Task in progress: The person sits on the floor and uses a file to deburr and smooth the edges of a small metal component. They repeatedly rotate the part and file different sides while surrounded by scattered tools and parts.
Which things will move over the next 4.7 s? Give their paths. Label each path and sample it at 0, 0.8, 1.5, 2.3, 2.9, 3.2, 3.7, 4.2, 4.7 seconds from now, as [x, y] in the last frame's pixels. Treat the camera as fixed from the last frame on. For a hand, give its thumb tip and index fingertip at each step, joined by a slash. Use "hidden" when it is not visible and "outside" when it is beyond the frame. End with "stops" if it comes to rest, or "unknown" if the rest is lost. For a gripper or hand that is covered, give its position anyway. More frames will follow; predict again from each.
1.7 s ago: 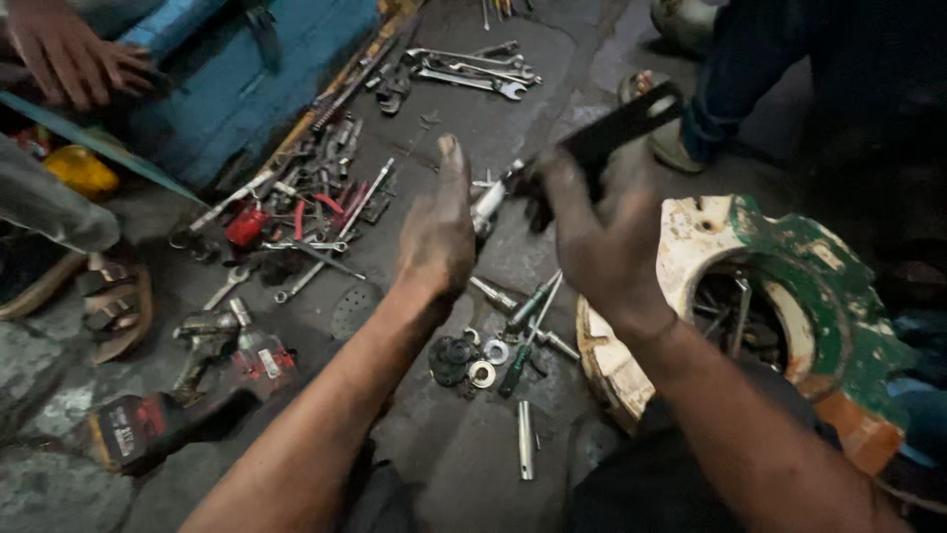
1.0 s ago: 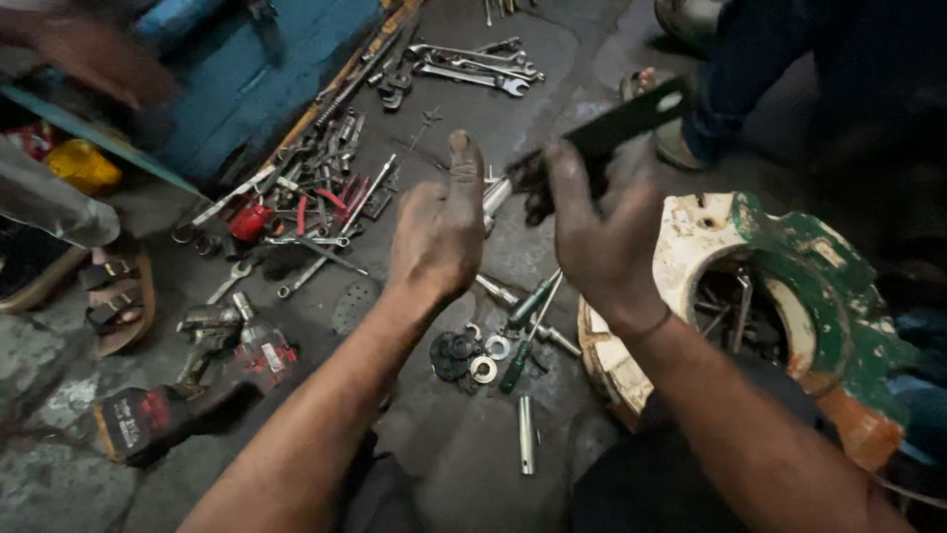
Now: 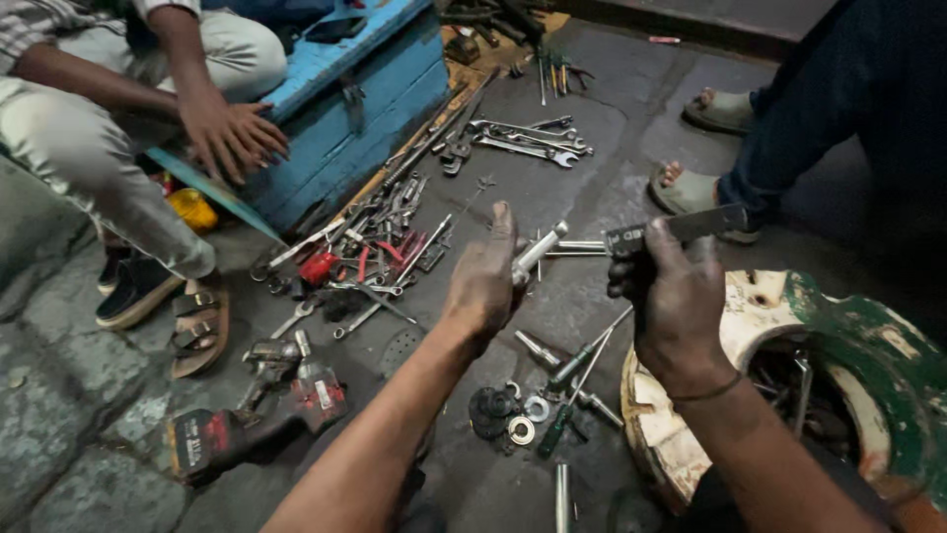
small silver connecting rod: [537, 250] [511, 204] [584, 225] [611, 259] [558, 288] [528, 302] [545, 259] [549, 245] [537, 230]
flat black file blade: [676, 228] [700, 240] [683, 246] [770, 252] [729, 254] [633, 250] [608, 239] [614, 229] [651, 195]
left hand: [501, 207]/[529, 277] [525, 218]/[517, 244] [604, 235]/[558, 236] [612, 201]/[606, 265] [537, 240]/[535, 281] [511, 239]/[514, 287] [503, 232]/[535, 253] [517, 217]/[534, 244] [531, 202]/[524, 214]
right hand: [655, 227]/[655, 225] [694, 224]/[685, 229] [669, 241]/[670, 252] [760, 209]/[771, 187] [704, 241]/[703, 227] [614, 254]/[631, 221] [596, 246]/[599, 239] [618, 225]/[613, 223] [650, 200]/[647, 199]

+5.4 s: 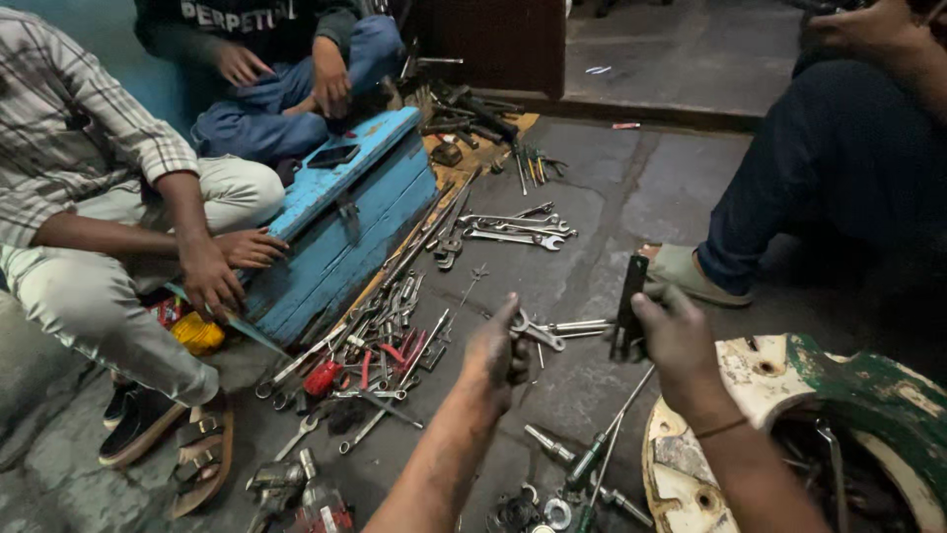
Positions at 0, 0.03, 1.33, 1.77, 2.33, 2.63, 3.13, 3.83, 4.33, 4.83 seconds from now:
small silver connecting rod: [536, 332] [533, 337] [514, 350] [521, 370] [527, 372] [521, 360] [518, 371] [510, 380] [517, 360] [517, 365]
flat black file blade: [629, 306] [632, 305] [529, 352] [535, 333] [539, 341] [533, 354] [558, 332] [588, 326] [573, 324] [557, 342]
left hand: [515, 298]/[521, 328] [515, 299]/[519, 329] [511, 321]/[520, 324] [513, 326]/[524, 326] [516, 324]/[526, 329] [514, 327]/[529, 329] [511, 327]/[522, 333] [492, 334]/[504, 347] [513, 343]/[512, 325] [488, 315]/[528, 337]
right hand: [637, 297]/[630, 302] [633, 298]/[630, 301] [542, 361]/[536, 348] [541, 346]/[538, 336] [552, 331]/[548, 329] [556, 329]/[554, 333] [546, 329]/[546, 331] [597, 318]/[595, 312] [577, 326]/[575, 314] [561, 339]/[560, 308]

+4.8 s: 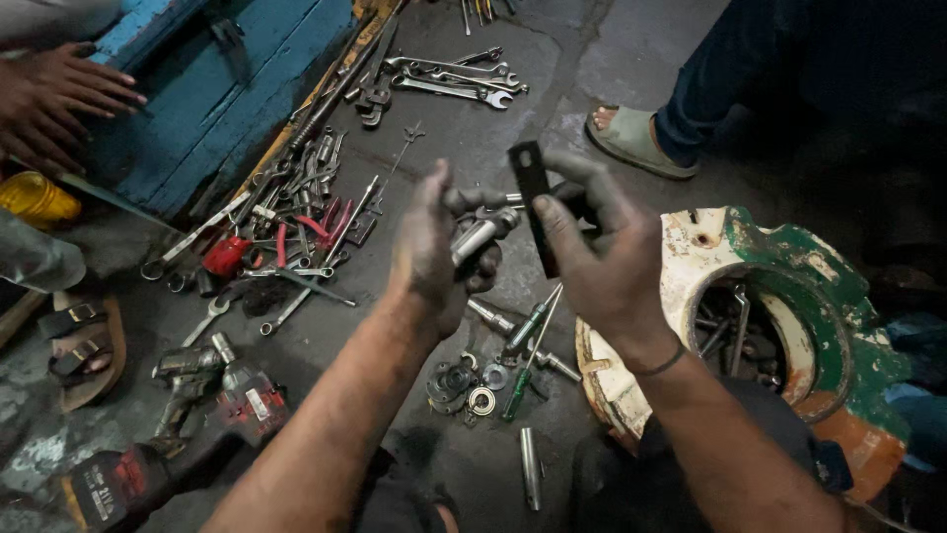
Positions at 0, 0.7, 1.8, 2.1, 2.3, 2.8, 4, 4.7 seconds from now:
small silver connecting rod: [476, 238] [457, 233] [462, 199] [467, 201] [483, 212] [484, 205] [480, 225] [460, 229]
flat black file blade: [537, 207] [492, 216] [569, 158] [578, 156] [536, 177] [530, 191] [573, 216] [539, 260]
left hand: [439, 171]/[491, 202] [367, 162]/[479, 187] [481, 214]/[463, 185] [494, 209]/[462, 170] [504, 224]/[482, 171] [498, 217]/[485, 189] [438, 159]/[505, 213] [389, 153]/[489, 216]
right hand: [542, 204]/[545, 159] [491, 237]/[486, 181] [561, 189]/[564, 152] [564, 179]/[565, 163] [535, 199]/[533, 176] [532, 208]/[520, 198] [540, 204]/[561, 201] [499, 245]/[497, 228]

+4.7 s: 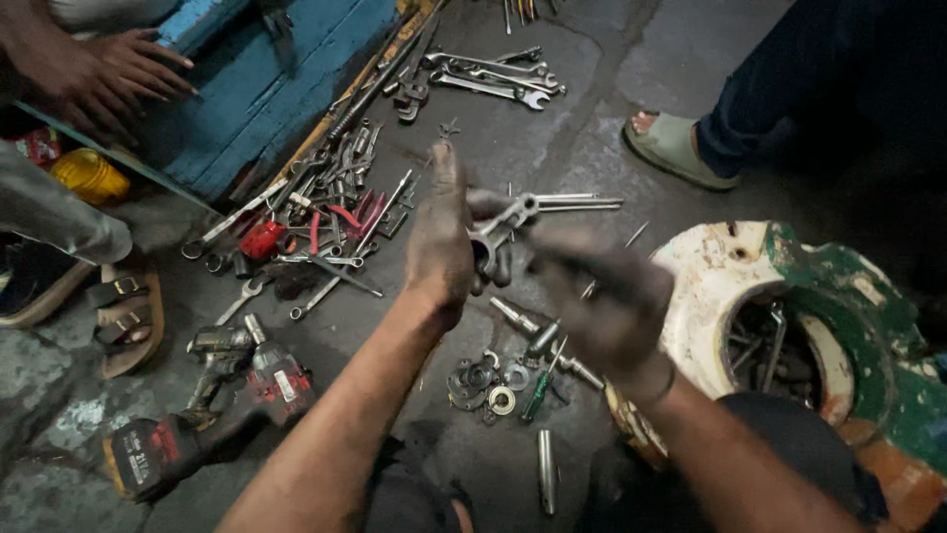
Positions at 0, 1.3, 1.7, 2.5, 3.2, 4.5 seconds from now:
small silver connecting rod: [500, 230] [507, 206] [507, 213] [503, 222] [500, 212] [513, 303]
flat black file blade: [582, 266] [567, 260] [571, 247] [559, 281] [584, 241] [574, 297]
left hand: [438, 151]/[529, 219] [455, 143]/[520, 200] [459, 147]/[522, 203] [454, 146]/[520, 209] [450, 146]/[518, 199] [462, 222]/[522, 274]
right hand: [542, 248]/[542, 232] [538, 238]/[556, 219] [542, 238]/[550, 213] [544, 244]/[546, 219] [538, 233]/[557, 207] [574, 298]/[578, 289]

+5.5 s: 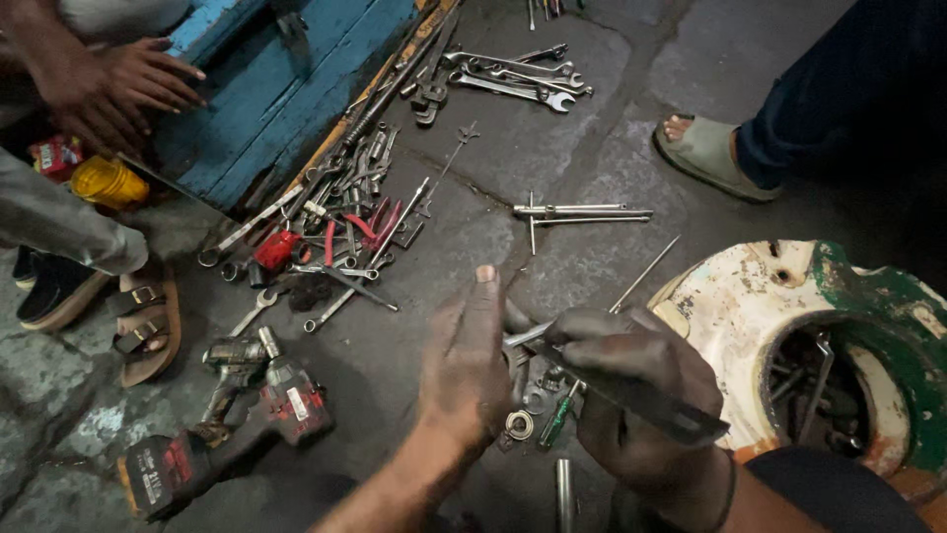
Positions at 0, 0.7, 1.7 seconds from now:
small silver connecting rod: [524, 338] [510, 335] [537, 305]
flat black file blade: [629, 389] [623, 271] [634, 263]
left hand: [484, 278]/[523, 336] [459, 269]/[502, 319] [479, 272]/[525, 292]
right hand: [593, 354]/[588, 344] [606, 294]/[601, 291] [617, 291]/[608, 263]

